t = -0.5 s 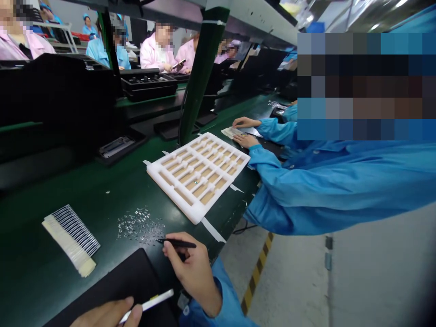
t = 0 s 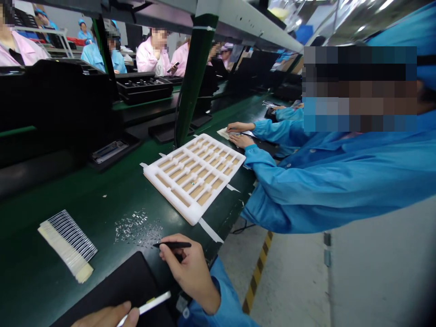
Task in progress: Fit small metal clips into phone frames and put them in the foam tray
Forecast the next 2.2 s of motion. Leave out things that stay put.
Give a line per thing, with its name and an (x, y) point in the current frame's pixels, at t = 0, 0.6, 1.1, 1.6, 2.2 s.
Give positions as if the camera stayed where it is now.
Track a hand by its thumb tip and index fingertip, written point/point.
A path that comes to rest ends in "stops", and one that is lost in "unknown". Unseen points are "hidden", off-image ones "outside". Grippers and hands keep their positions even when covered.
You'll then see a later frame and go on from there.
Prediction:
black tweezers: (172, 244) (176, 283) (152, 285) (154, 281) (157, 291)
silver phone frame with blue strip: hidden (127, 325) outside outside outside
small metal clip: hidden (136, 302) (121, 297) hidden hidden
right hand: (161, 244)/(159, 244) (159, 286)/(154, 288) (137, 292)/(134, 297) (139, 287)/(136, 292) (143, 295)/(135, 292)

